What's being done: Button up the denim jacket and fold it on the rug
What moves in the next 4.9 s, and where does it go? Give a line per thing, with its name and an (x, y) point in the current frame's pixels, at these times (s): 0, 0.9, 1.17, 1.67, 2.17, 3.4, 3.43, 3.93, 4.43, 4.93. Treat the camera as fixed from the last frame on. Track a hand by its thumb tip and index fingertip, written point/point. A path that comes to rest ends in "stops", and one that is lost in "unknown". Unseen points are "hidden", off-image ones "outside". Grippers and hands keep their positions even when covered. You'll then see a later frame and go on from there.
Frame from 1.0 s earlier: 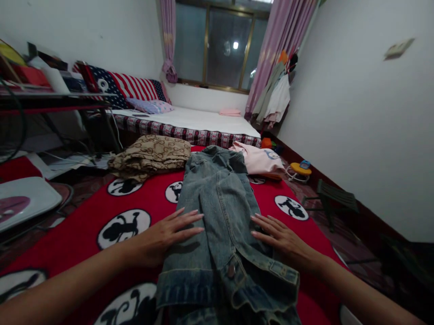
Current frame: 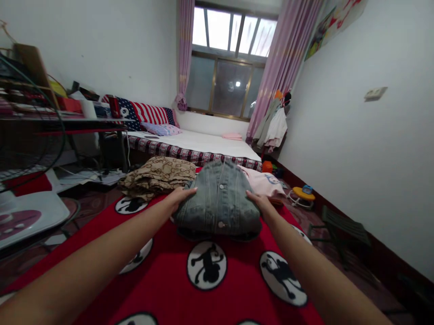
blue denim jacket: (219, 203) (219, 224) (219, 208) (215, 218) (215, 212) (218, 225) stops
right hand: (245, 191)/(245, 195) (242, 204)/(248, 192) (249, 184)/(249, 174) (241, 201)/(251, 194) (244, 187)/(246, 186) (246, 240)/(250, 232) (248, 240)/(252, 236) (265, 235)/(262, 234) (265, 227)/(256, 230) (246, 216)/(251, 197)

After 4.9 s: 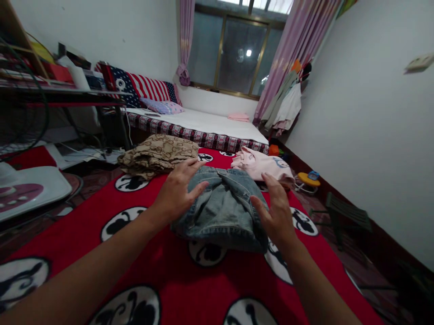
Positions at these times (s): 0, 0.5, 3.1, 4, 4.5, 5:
blue denim jacket: (221, 208) (219, 210) hidden (267, 163) stops
brown patterned garment: (159, 155) (159, 155) (159, 155) (159, 155) (159, 155) (168, 170)
left hand: (203, 187)/(203, 167) (197, 192)/(185, 180) (185, 186)/(176, 177) (187, 185)/(181, 176) (178, 175)/(178, 165) unknown
right hand: (252, 199)/(259, 180) (244, 204)/(241, 204) unknown

